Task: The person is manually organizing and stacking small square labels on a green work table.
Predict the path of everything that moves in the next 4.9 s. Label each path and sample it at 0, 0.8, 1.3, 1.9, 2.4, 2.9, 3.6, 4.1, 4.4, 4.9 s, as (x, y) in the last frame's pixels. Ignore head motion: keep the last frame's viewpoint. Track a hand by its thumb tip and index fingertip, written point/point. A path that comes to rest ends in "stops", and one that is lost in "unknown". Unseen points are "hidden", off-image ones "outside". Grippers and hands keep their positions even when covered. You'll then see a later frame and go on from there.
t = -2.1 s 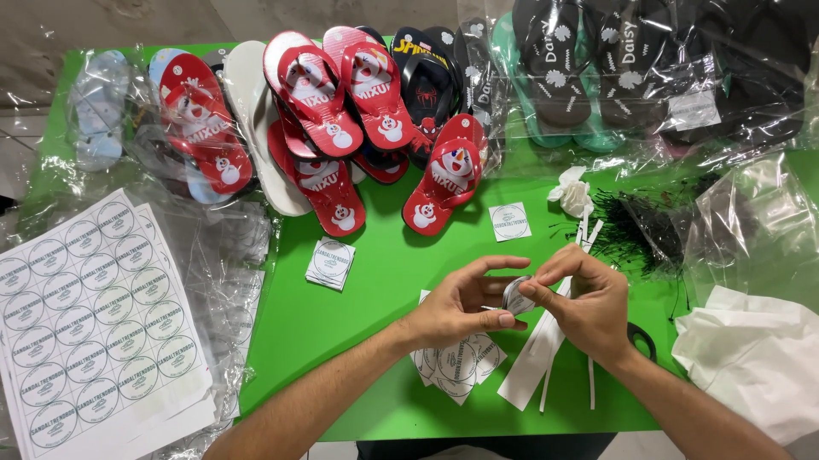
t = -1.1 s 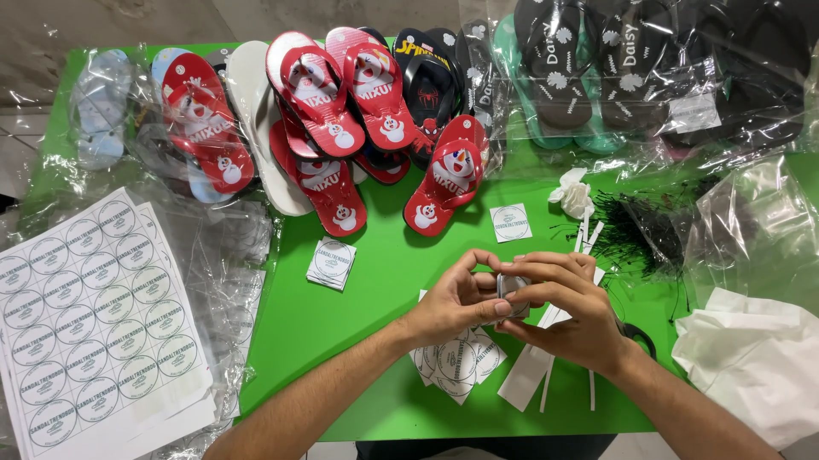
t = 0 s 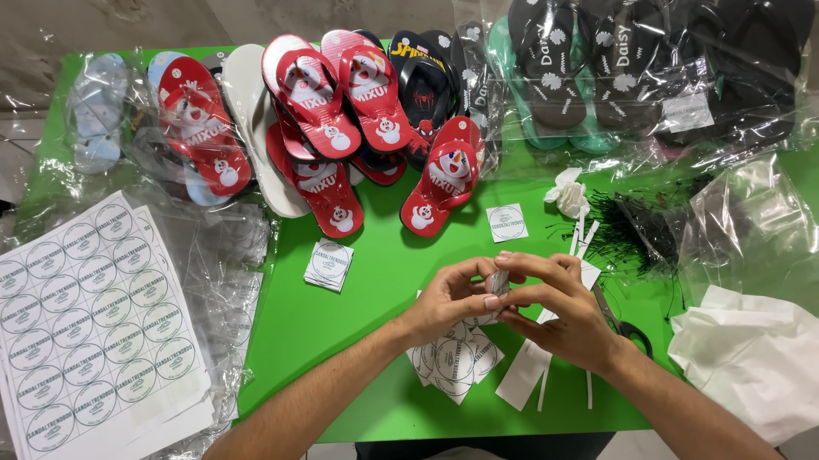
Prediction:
stack of small square labels: (498, 284) (470, 263) (470, 264) (472, 265) (468, 262) (497, 282) (508, 292) (501, 288) (485, 265) (473, 266)
small square printed label: (507, 222) (507, 222) (507, 246) (512, 265) (511, 269) (516, 288) (512, 288) hidden hidden hidden
left hand: (504, 301)/(493, 294) (467, 268)/(470, 266) (468, 268)/(475, 265) (470, 271)/(476, 268) (467, 271)/(473, 266) (499, 301)/(492, 299) (508, 310)/(504, 303) (508, 310)/(504, 282) (491, 279)/(496, 236) (473, 270)/(485, 241)
right hand: (500, 309)/(498, 303) (515, 270)/(507, 249) (511, 272)/(518, 241) (511, 276)/(507, 253) (512, 279)/(506, 258) (532, 284)/(532, 272) (519, 291)/(524, 264) (510, 290)/(509, 275) (529, 267)/(527, 256) (479, 323)/(478, 303)

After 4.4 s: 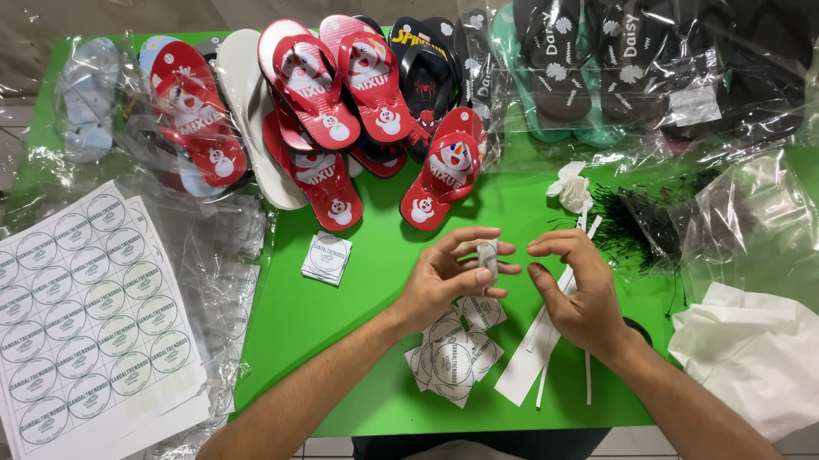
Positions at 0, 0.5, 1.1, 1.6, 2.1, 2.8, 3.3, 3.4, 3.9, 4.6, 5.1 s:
stack of small square labels: (488, 261) (475, 262) (484, 268) (506, 280) (485, 260) (475, 258) (474, 262) (475, 264) (497, 290) (513, 300) (507, 293)
small square printed label: (484, 310) (479, 308) (528, 286) (509, 279) hidden hidden hidden hidden hidden hidden hidden
small square printed label: (453, 364) (453, 364) (453, 364) (453, 364) (453, 364) (453, 363) (486, 346) (485, 347) (505, 317) (515, 302) hidden
left hand: (493, 275)/(499, 231) (476, 266)/(488, 236) (486, 278)/(502, 240) (501, 294)/(518, 253) (486, 266)/(495, 231) (469, 255)/(488, 228) (467, 255)/(491, 231) (469, 257)/(493, 232) (498, 292)/(520, 267) (509, 318)/(532, 269) (504, 298)/(521, 252)
right hand: (532, 263)/(530, 252) (480, 319)/(479, 298) (547, 271)/(542, 266) (514, 276)/(524, 267) (533, 267)/(541, 247) (473, 376)/(471, 365) (481, 349)/(472, 343) (486, 348)/(478, 339) (511, 307)/(522, 302) (509, 318)/(530, 282) (492, 309)/(506, 302)

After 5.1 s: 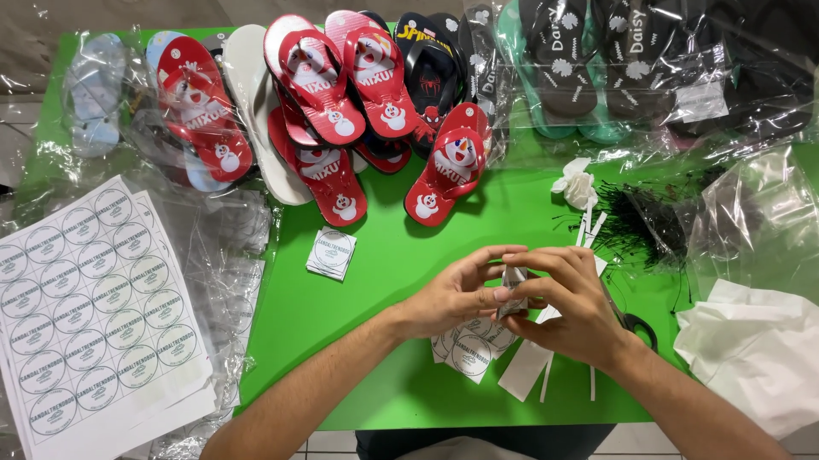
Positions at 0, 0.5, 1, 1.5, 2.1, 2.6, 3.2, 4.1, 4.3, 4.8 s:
stack of small square labels: (513, 289) (495, 265) (483, 257) (482, 259) (483, 262) (509, 294) (508, 278) (479, 261) (481, 258) (500, 280)
small square printed label: (471, 356) (471, 356) (471, 356) (469, 352) (485, 345) (516, 286) hidden hidden hidden hidden
small square printed label: hidden hidden hidden hidden hidden (482, 330) (482, 330) (485, 329) (491, 338) (515, 300)
left hand: (510, 294)/(527, 248) (494, 263)/(508, 220) (475, 248)/(497, 233) (477, 253)/(498, 237) (480, 256)/(505, 235) (512, 302)/(536, 261) (511, 287)/(521, 238) (475, 254)/(494, 239) (476, 253)/(498, 231) (498, 277)/(522, 254)
right hand: (498, 304)/(512, 297) (504, 315)/(525, 292) (470, 369)/(456, 329) (472, 370)/(457, 333) (489, 341)/(475, 337) (521, 291)/(534, 282) (495, 298)/(508, 288) (478, 343)/(481, 311) (489, 331)/(496, 323) (528, 294)/(537, 293)

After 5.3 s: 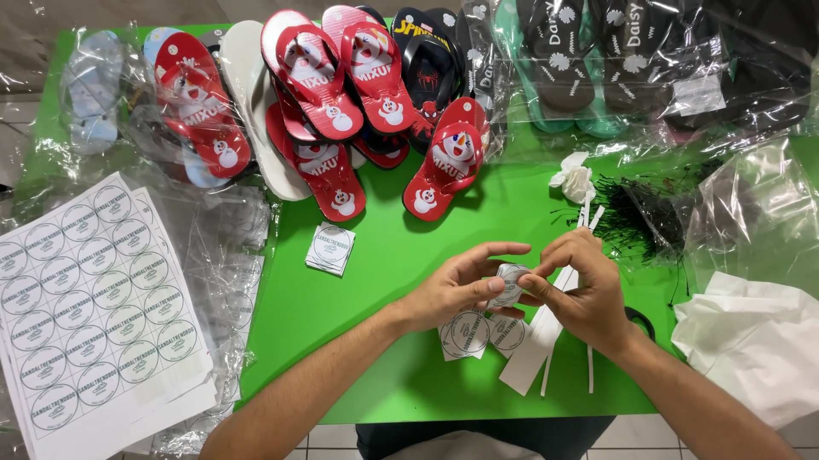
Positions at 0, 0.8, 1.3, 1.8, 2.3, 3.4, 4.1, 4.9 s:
stack of small square labels: (507, 285) (504, 282) (500, 271) (480, 250) (476, 248) (473, 247) (490, 266) (505, 282)
small square printed label: (507, 332) (507, 332) (507, 332) (507, 332) (500, 331) (501, 308) (516, 294) (511, 278)
left hand: (503, 283)/(525, 246) (505, 275)/(525, 257) (499, 268)/(506, 235) (470, 238)/(480, 233) (465, 238)/(477, 231) (464, 237)/(476, 230) (494, 259)/(509, 244) (508, 285)/(526, 251)
right hand: (520, 276)/(539, 276) (501, 301)/(527, 275) (495, 295)/(507, 274) (477, 340)/(464, 316) (468, 352)/(459, 317) (483, 307)/(481, 281) (522, 280)/(514, 287) (503, 290)/(517, 265)

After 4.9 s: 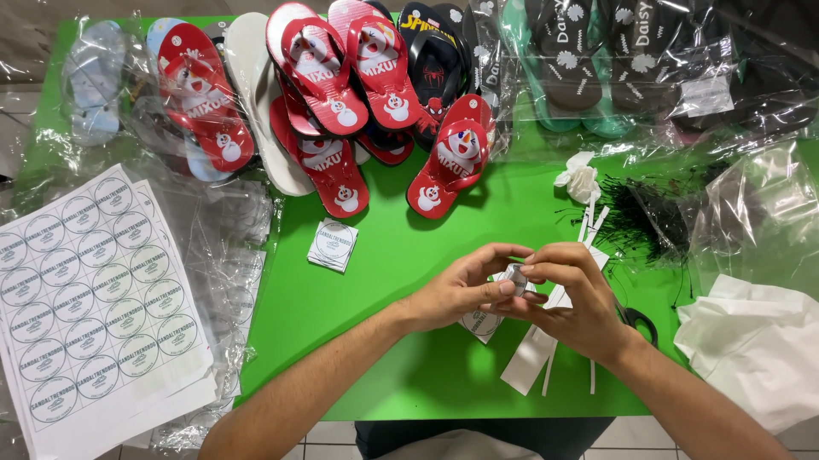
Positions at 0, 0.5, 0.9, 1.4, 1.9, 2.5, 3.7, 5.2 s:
stack of small square labels: (511, 281) (511, 282) (498, 258) (486, 254) (482, 253) (476, 250) (479, 253) (508, 277)
small square printed label: hidden hidden hidden hidden (479, 309) (483, 303) (514, 283) (512, 271)
left hand: (513, 284)/(531, 251) (509, 277)/(525, 244) (498, 251)/(507, 216) (478, 240)/(492, 235) (476, 240)/(491, 235) (469, 234)/(484, 229) (476, 239)/(499, 229) (512, 280)/(525, 229)
right hand: (509, 290)/(523, 265) (500, 296)/(512, 285) (506, 291)/(519, 272) (474, 343)/(493, 298) (484, 324)/(484, 306) (486, 327)/(488, 290) (527, 289)/(531, 275) (503, 294)/(508, 287)

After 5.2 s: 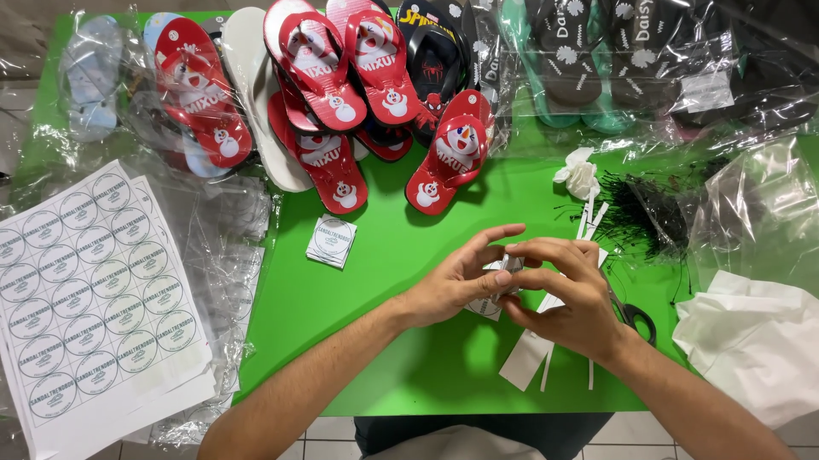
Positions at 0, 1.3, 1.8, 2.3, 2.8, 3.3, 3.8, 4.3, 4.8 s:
stack of small square labels: (507, 272) (480, 247) (493, 258) (508, 282) (507, 280) (474, 242) (473, 242) (472, 243) (506, 272)
small square printed label: (484, 308) (488, 291) (516, 277) (510, 273) hidden hidden hidden hidden hidden
small square printed label: hidden hidden (506, 290) (506, 285) (506, 280) (505, 276) (504, 269) (513, 273) (528, 280)
left hand: (511, 276)/(524, 224) (479, 239)/(493, 224) (493, 253)/(513, 233) (514, 285)/(534, 246) (509, 279)/(528, 250) (469, 229)/(485, 219) (468, 230)/(489, 216) (469, 231)/(491, 216) (508, 270)/(529, 241)
right hand: (502, 289)/(506, 282) (488, 306)/(499, 281) (525, 278)/(530, 263) (517, 283)/(527, 271) (506, 282)/(521, 272) (505, 283)/(514, 251) (499, 289)/(506, 254) (509, 282)/(513, 260) (522, 282)/(542, 279)

